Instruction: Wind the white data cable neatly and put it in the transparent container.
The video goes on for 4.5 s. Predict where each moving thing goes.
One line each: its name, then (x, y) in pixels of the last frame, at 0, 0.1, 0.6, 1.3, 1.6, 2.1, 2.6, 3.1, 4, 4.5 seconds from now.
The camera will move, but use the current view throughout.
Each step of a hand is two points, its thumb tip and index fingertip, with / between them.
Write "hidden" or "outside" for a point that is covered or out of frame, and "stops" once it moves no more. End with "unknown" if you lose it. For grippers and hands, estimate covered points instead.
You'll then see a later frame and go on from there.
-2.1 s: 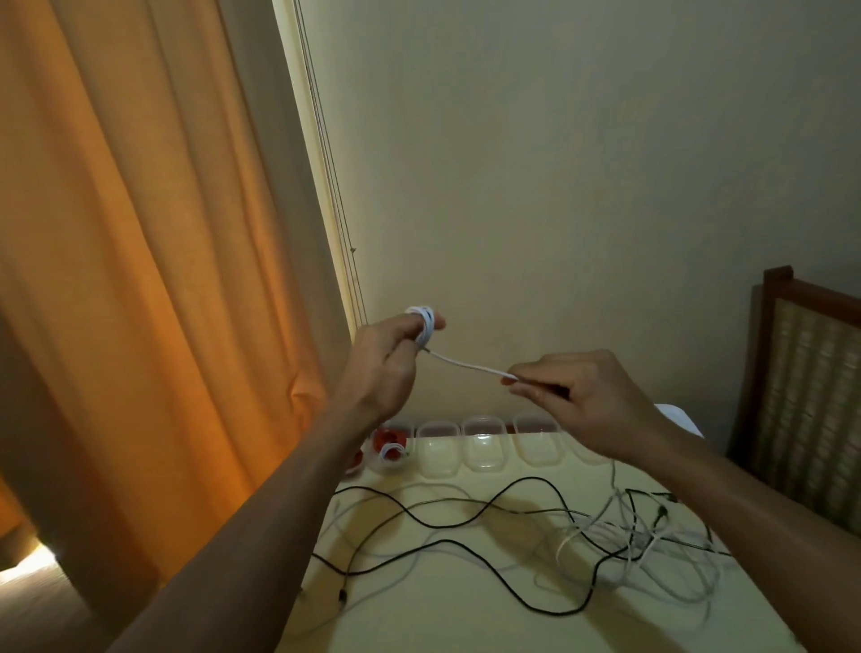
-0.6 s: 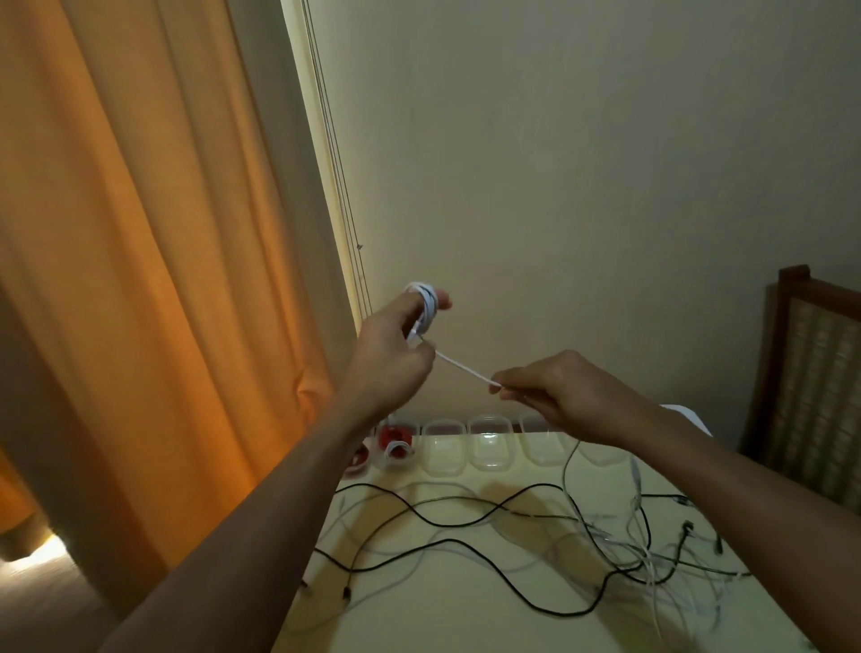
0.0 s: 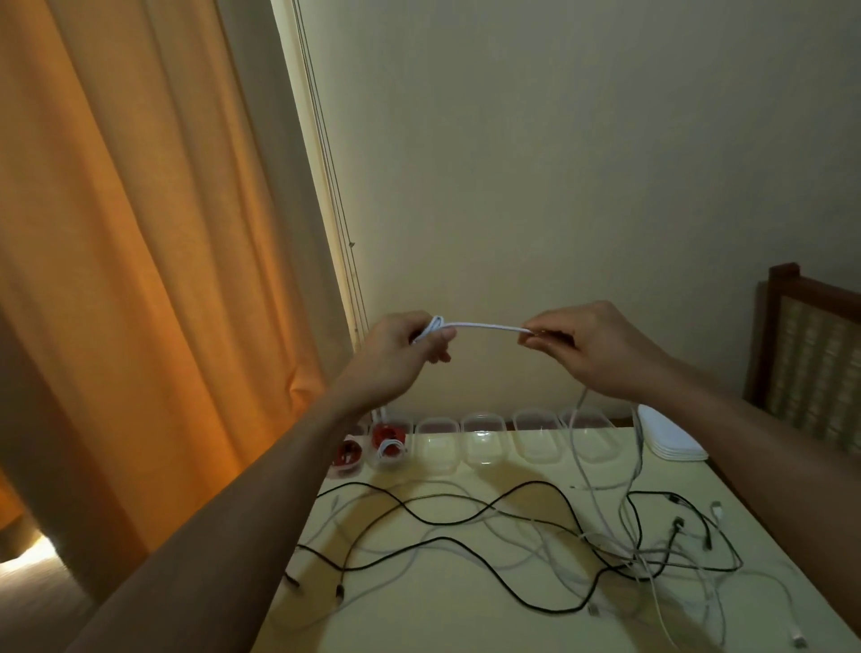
white data cable: (444, 326) (435, 320) (400, 321) (428, 355) (452, 369) (496, 441) (497, 464) outside outside outside
left hand: (446, 326)/(447, 345) (433, 321)/(435, 340) (381, 321)/(390, 344) (431, 361)/(427, 382) (453, 375)/(452, 401) (503, 411)/(535, 446) (446, 423)/(522, 415) outside outside outside
right hand: (527, 340)/(521, 341) (547, 349)/(542, 359) (568, 418)/(580, 426) (538, 398)/(532, 364) (488, 360)/(474, 362) (531, 387)/(512, 403) (562, 649)/(531, 640) outside outside outside

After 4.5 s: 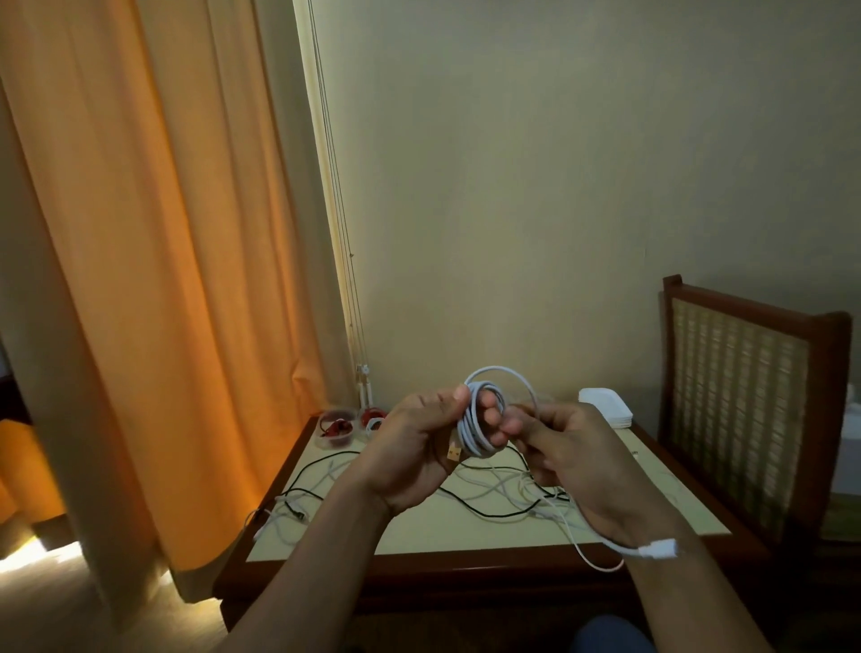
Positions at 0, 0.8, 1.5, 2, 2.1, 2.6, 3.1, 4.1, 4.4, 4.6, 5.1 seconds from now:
white data cable: (480, 417) (493, 436) (496, 447) (502, 462) (500, 460) (462, 457) (430, 414) (484, 436) (501, 451) (504, 444) (505, 441)
left hand: (472, 388)/(496, 412) (479, 416)/(499, 443) (477, 415)/(494, 446) (483, 446)/(493, 482) (479, 441)/(500, 473) (454, 447)/(463, 475) (412, 393)/(423, 422) (460, 420)/(477, 444) (481, 434)/(498, 463) (481, 426)/(501, 454) (482, 425)/(496, 451)
right hand: (502, 419)/(499, 440) (512, 430)/(503, 454) (500, 435)/(494, 454) (513, 451)/(512, 475) (509, 448)/(514, 479) (535, 471)/(510, 468) (530, 428)/(512, 422) (561, 404)/(549, 412) (548, 419)/(530, 421) (537, 421)/(506, 426) (506, 460)/(499, 444)

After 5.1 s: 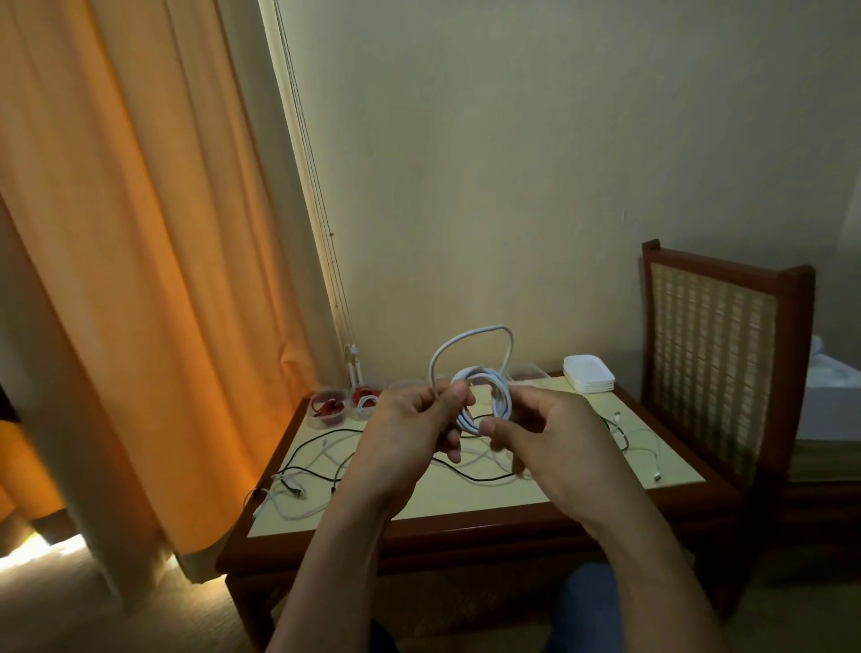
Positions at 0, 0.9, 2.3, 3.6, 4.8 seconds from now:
white data cable: (482, 399) (450, 388) (486, 389) (450, 380) (446, 408)
left hand: (460, 385)/(475, 409) (434, 381)/(456, 382) (469, 392)/(486, 395) (433, 385)/(445, 377) (429, 397)/(445, 396)
right hand: (483, 416)/(476, 402) (562, 387)/(550, 388) (490, 405)/(481, 386) (518, 415)/(495, 423) (515, 381)/(505, 384)

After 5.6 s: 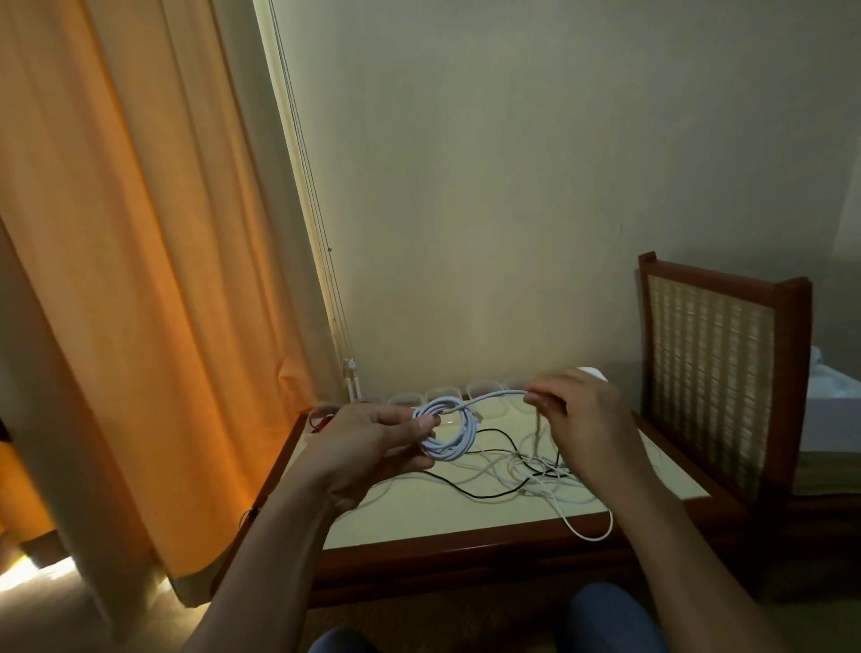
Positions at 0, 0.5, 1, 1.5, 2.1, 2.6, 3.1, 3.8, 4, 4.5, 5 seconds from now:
white data cable: (445, 427) (462, 421) (470, 408) (473, 389) (462, 414) (445, 405) (450, 405) (461, 420) (470, 417) (478, 416) (479, 401)
left hand: (432, 425)/(440, 434) (445, 425)/(458, 427) (455, 416)/(466, 416) (460, 397)/(468, 398) (455, 407)/(467, 391) (441, 400)/(451, 396) (452, 402)/(444, 372) (443, 415)/(456, 402) (450, 413)/(462, 397) (460, 411)/(465, 390) (469, 401)/(461, 377)
right hand: (531, 395)/(524, 389) (529, 391)/(516, 390) (499, 415)/(477, 412) (464, 409)/(463, 399) (465, 432)/(459, 417) (506, 410)/(484, 406) (517, 396)/(501, 390) (527, 400)/(512, 387) (515, 390)/(499, 380) (501, 410)/(476, 412) (468, 416)/(471, 385)

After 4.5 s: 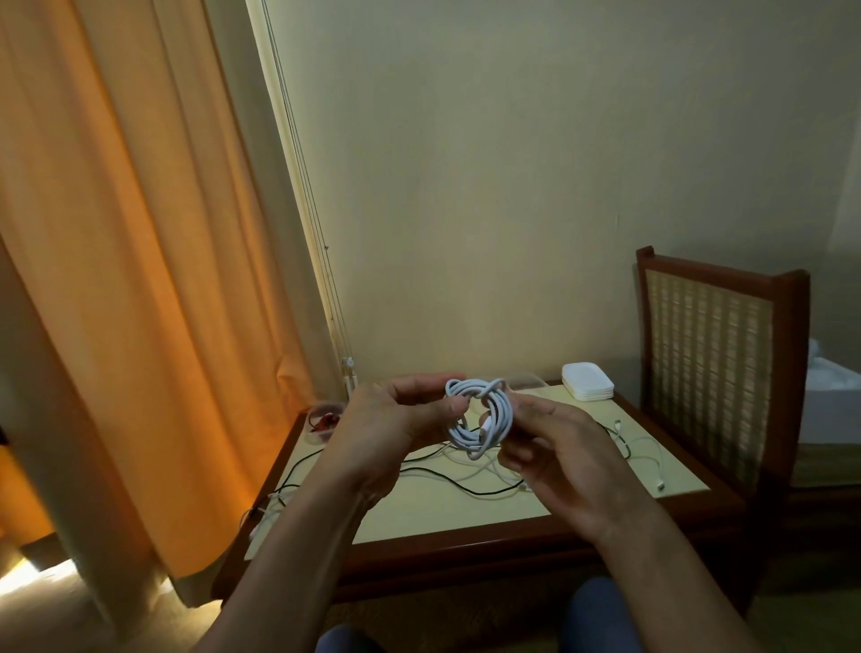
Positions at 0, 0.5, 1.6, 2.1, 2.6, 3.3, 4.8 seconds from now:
white data cable: (478, 413) (478, 397) (452, 410) (457, 411) (451, 398) (452, 415) (403, 397)
left hand: (459, 408)/(464, 387) (468, 398)/(460, 374) (447, 393)/(445, 382) (449, 397)/(460, 387) (450, 387)/(458, 378) (442, 421)/(446, 409) (393, 391)/(392, 389)
right hand: (501, 406)/(475, 409) (468, 413)/(470, 382) (476, 405)/(495, 423) (483, 410)/(495, 434) (474, 400)/(489, 415) (494, 411)/(494, 404) (411, 389)/(412, 386)

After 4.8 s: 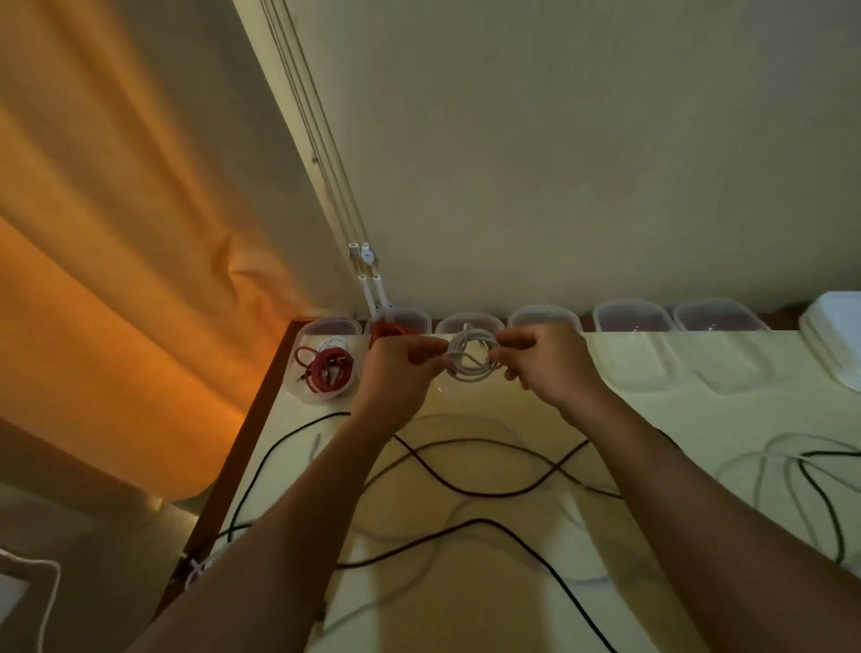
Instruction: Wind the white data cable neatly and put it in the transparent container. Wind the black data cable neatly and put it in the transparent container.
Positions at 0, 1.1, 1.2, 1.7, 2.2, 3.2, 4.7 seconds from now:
black data cable: (558, 582) (558, 582) (558, 582) (558, 582) (499, 505) outside (757, 632)
left hand: (451, 354)/(450, 344) (449, 342)/(453, 330) (450, 343)/(454, 327) (458, 481)/(459, 468) (472, 537)/(467, 526) (338, 387)/(390, 433) (384, 640)/(465, 577)
right hand: (492, 349)/(493, 334) (493, 338)/(485, 334) (491, 333)/(488, 323) (522, 490)/(517, 475) (533, 547)/(527, 534) unknown

